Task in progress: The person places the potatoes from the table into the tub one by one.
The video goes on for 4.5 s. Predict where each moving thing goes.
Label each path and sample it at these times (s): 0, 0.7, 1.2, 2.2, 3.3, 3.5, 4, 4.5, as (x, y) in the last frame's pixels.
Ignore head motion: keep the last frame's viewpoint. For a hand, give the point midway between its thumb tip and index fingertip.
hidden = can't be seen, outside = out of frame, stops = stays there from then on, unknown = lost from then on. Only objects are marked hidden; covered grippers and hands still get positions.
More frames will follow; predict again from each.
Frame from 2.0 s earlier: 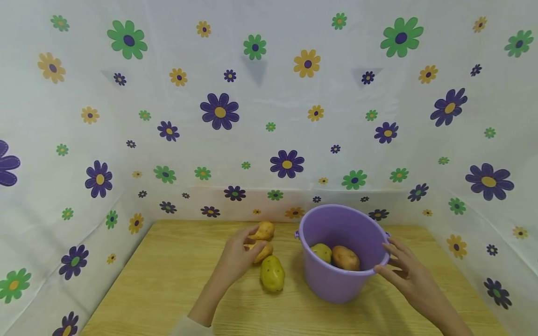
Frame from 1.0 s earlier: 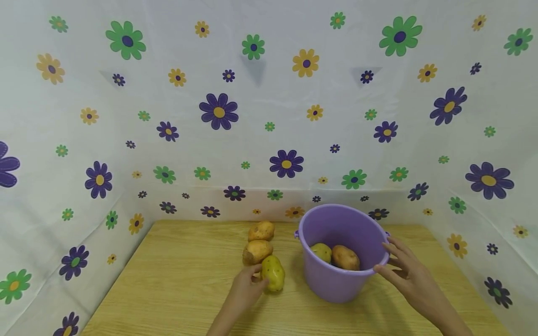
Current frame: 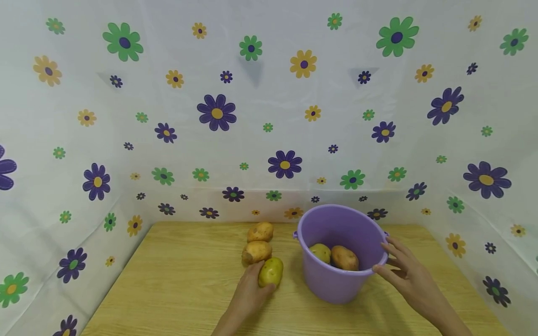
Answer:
yellow-green potato: (271, 273) (271, 273) (271, 274) (262, 246) (254, 214) (253, 213) (263, 211) (288, 216)
left hand: (271, 270) (272, 269) (271, 269) (263, 243) (255, 212) (254, 211) (265, 211) (291, 215)

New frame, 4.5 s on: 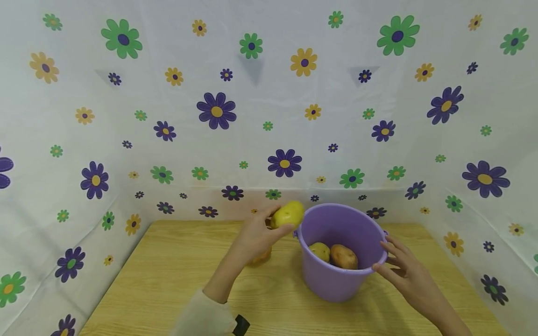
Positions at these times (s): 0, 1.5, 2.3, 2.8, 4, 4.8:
yellow-green potato: (288, 215) (341, 253) stops
left hand: (291, 214) (337, 232) (329, 227) (308, 224) (252, 222) (247, 233)

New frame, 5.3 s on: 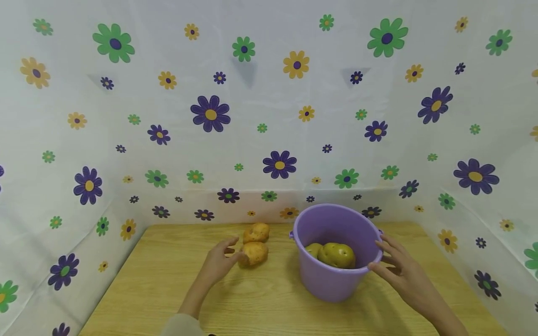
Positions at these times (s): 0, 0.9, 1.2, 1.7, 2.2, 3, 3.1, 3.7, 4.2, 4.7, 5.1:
orange-brown potato with a dark end: (254, 253) (254, 251) (254, 251) (255, 252) (255, 253) (253, 251) (253, 250) (255, 242) (253, 233) (251, 224) (247, 216)
left hand: (244, 243) (250, 249) (252, 248) (252, 249) (252, 251) (251, 249) (251, 248) (251, 240) (249, 231) (247, 223) (244, 214)

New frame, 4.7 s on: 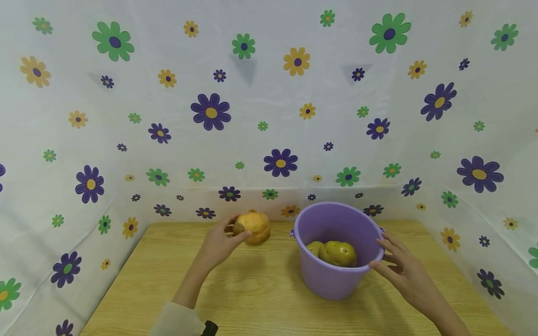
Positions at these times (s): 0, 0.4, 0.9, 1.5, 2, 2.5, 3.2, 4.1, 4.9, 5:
orange-brown potato with a dark end: (251, 223) (247, 215) (246, 211) (249, 211) (266, 209) (292, 213) (317, 218) (312, 245) stops
left hand: (248, 222) (245, 212) (242, 211) (246, 210) (263, 209) (289, 210) (311, 215) (310, 214) (286, 211) (282, 211)

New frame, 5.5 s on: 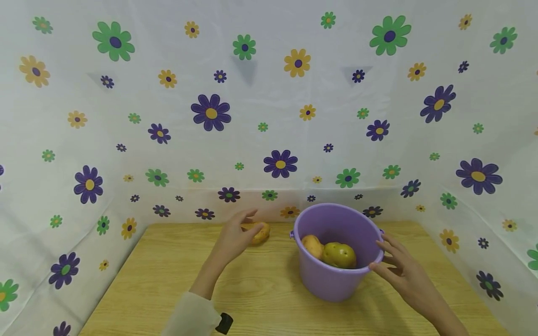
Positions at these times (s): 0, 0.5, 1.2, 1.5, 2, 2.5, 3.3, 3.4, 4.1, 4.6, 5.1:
golden speckled potato: (260, 233) (260, 233) (260, 233) (260, 233) (256, 232) (257, 232) (256, 231) (256, 230) (251, 225) (248, 221) (241, 211)
left hand: (262, 216) (253, 219) (250, 227) (249, 229) (252, 230) (257, 230) (256, 230) (256, 230) (250, 225) (247, 219) (239, 212)

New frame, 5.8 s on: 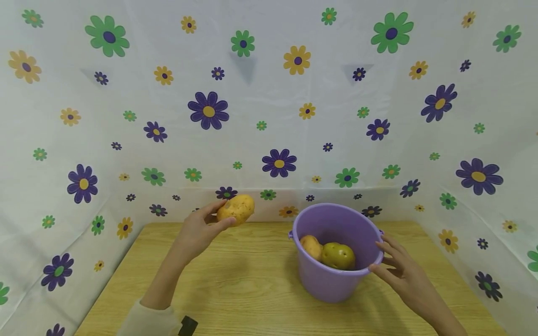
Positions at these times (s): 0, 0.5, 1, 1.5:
golden speckled potato: (237, 209) (252, 209) (283, 211) (313, 214)
left hand: (233, 209) (250, 208) (279, 209) (309, 211)

